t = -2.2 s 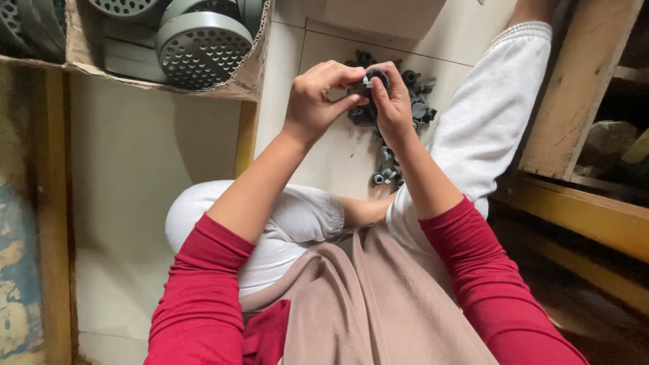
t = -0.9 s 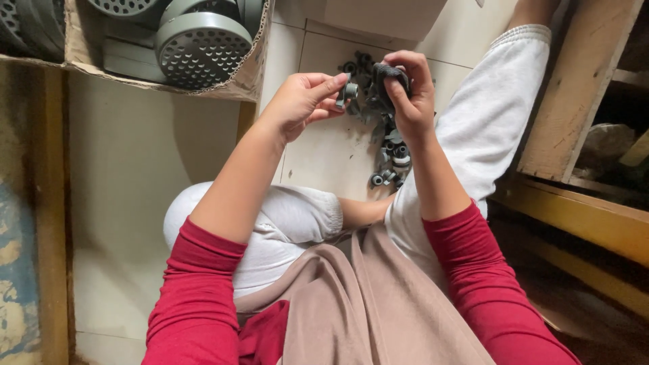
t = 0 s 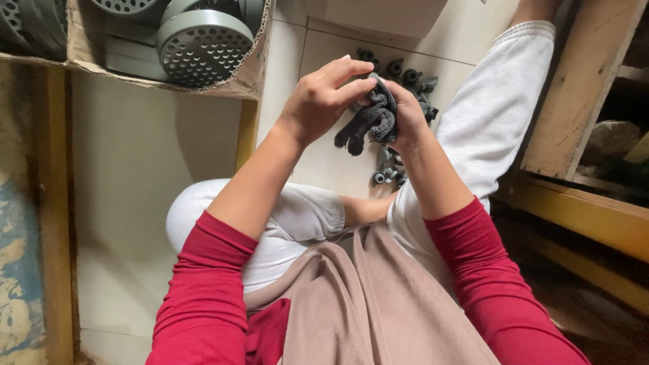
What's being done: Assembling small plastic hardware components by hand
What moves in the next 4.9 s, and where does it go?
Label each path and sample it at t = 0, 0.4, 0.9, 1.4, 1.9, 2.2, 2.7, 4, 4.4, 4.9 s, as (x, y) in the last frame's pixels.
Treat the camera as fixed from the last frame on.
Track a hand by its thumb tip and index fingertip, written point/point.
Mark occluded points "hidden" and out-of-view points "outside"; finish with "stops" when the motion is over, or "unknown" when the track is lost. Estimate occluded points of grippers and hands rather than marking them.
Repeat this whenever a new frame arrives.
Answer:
dark grey cloth: (371, 118) (382, 112) (381, 83) (383, 89) (384, 93) (385, 88) (369, 106) (400, 90) (370, 86) (373, 90)
small grey plastic fitting: (371, 81) (364, 70) (355, 75) (346, 68) (359, 78) (357, 80) (363, 71) hidden hidden hidden
small grey plastic fitting: hidden hidden hidden hidden hidden hidden hidden (348, 110) (357, 70) (372, 75)
left hand: (359, 83)/(371, 82) (357, 76)/(365, 73) (357, 84)/(354, 66) (341, 66)/(350, 50) (357, 86)/(356, 66) (352, 79)/(360, 71) (361, 78)/(357, 65) (347, 122)/(345, 111) (363, 84)/(346, 56) (369, 84)/(370, 69)
right hand: (377, 79)/(368, 92) (386, 75)/(378, 88) (372, 80)/(370, 73) (375, 89)/(372, 83) (372, 95)/(371, 85) (382, 81)/(381, 80) (368, 83)/(361, 60) (396, 92)/(391, 67) (363, 77)/(357, 47) (391, 61)/(363, 42)

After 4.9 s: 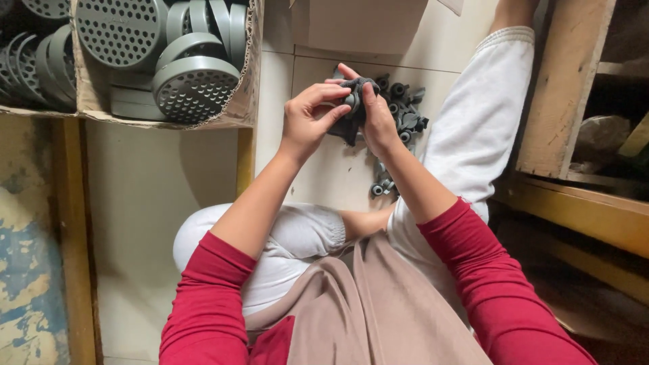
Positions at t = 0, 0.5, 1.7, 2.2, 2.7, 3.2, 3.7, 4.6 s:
dark grey cloth: (354, 112) (361, 114) (366, 102) (360, 96) (364, 100) (358, 111) (364, 104) (367, 99)
small grey plastic fitting: (351, 98) (353, 106) (347, 94) (340, 82) (338, 88) (343, 91) (351, 93) (346, 87)
left hand: (348, 107)/(348, 94) (349, 109)/(351, 99) (338, 99)/(346, 85) (338, 99)/(329, 89) (338, 103)/(327, 99) (344, 107)/(324, 107) (338, 102)/(347, 86) (341, 98)/(342, 80)
right hand: (366, 85)/(341, 68) (365, 82)/(353, 94) (366, 91)/(364, 88) (367, 99)/(370, 86) (375, 89)/(378, 82) (369, 102)/(371, 93) (363, 88)/(370, 86) (383, 74)/(380, 72)

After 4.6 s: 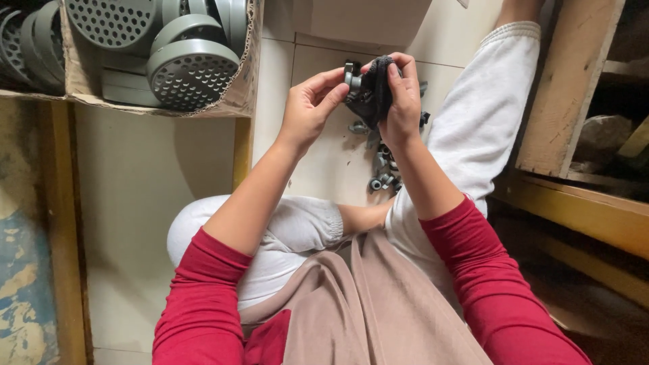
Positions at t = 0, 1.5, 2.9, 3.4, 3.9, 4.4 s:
dark grey cloth: (373, 91) (368, 96) (374, 111) (358, 90) (368, 88) (363, 106)
small grey plastic fitting: (352, 78) (350, 91) (349, 80) (334, 76) (338, 78) (348, 89)
left hand: (346, 89)/(348, 70) (346, 105)/(347, 84) (334, 82)/(350, 84) (331, 80)/(327, 62) (333, 82)/(337, 65) (340, 96)/(340, 75)
right hand: (392, 65)/(388, 62) (360, 81)/(361, 73) (376, 74)/(362, 87) (350, 95)/(340, 90) (355, 83)/(356, 73) (379, 64)/(357, 77)

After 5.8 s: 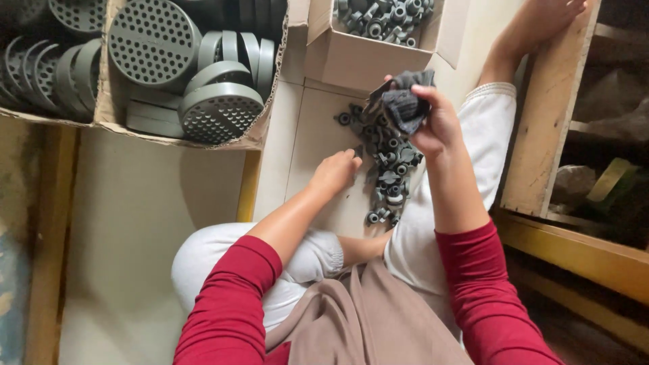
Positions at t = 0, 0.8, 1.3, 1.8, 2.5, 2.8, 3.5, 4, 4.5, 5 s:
dark grey cloth: (403, 100) (372, 147) (369, 142) (361, 151) (371, 151) (372, 156) (368, 151) (366, 142) (370, 152) (384, 169)
small grey plastic fitting: (357, 153) (359, 139) (354, 124) (363, 130) (366, 130) (366, 133) (356, 130) (347, 133) (363, 132) (364, 145)
left hand: (348, 170)/(347, 170) (364, 152)/(361, 130) (355, 132)/(354, 116) (358, 142)/(366, 124) (364, 143)/(370, 123) (363, 142)/(372, 123) (360, 141)/(356, 127) (345, 126)/(346, 133) (365, 141)/(364, 123) (362, 148)/(379, 138)
right hand: (413, 81)/(399, 78) (378, 135)/(360, 114) (390, 127)/(367, 112) (376, 126)/(362, 108) (377, 126)/(373, 151) (384, 125)/(355, 142) (364, 133)/(360, 127) (363, 139)/(369, 117) (378, 129)/(369, 122) (367, 135)/(360, 145)

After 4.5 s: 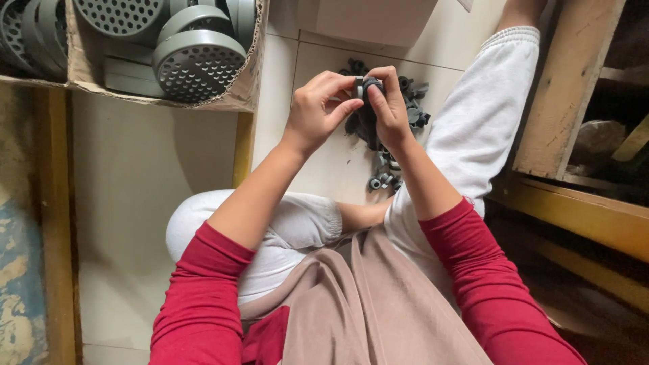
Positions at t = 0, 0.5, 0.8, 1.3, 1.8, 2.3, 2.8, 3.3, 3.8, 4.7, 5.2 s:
dark grey cloth: (367, 112) (384, 131) (377, 97) (368, 104) (374, 107) (370, 101) (372, 101) (377, 101) (380, 99) (377, 100) (367, 99)
small grey plastic fitting: (359, 88) (358, 103) (346, 82) (349, 87) (351, 80) (348, 73) (342, 67) (356, 93) (361, 86) (357, 83) (351, 86)
left hand: (360, 99)/(359, 78) (357, 107)/(374, 94) (344, 91)/(350, 68) (360, 99)/(346, 73) (350, 92)/(334, 68) (344, 80)/(336, 78) (335, 72)/(328, 66) (353, 93)/(352, 85) (350, 88)/(360, 72) (345, 83)/(353, 77) (344, 83)/(349, 78)
right hand: (375, 85)/(366, 78) (365, 93)/(358, 105) (391, 73)/(384, 67) (370, 82)/(367, 80) (371, 80)/(367, 89) (373, 84)/(375, 77) (376, 82)/(373, 74) (378, 82)/(368, 74) (389, 77)/(386, 68) (371, 92)/(369, 85) (358, 98)/(360, 91)

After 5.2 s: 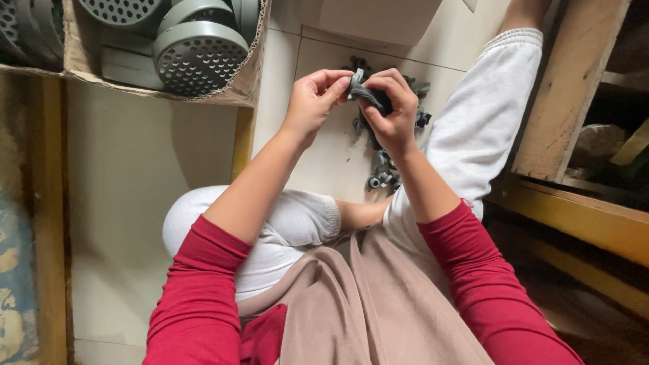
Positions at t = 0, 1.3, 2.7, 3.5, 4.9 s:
dark grey cloth: (371, 97) (402, 77) (368, 114) (371, 112) (380, 119)
small grey plastic fitting: hidden (362, 124) (359, 94) (357, 94) (368, 107)
left hand: (348, 81)/(352, 76) (366, 133)/(367, 100) (357, 105)/(354, 89) (354, 104)/(359, 88) (369, 116)/(368, 100)
right hand: (362, 97)/(364, 89) (412, 43)/(398, 48) (374, 87)/(364, 88) (372, 92)/(361, 90) (376, 93)/(371, 91)

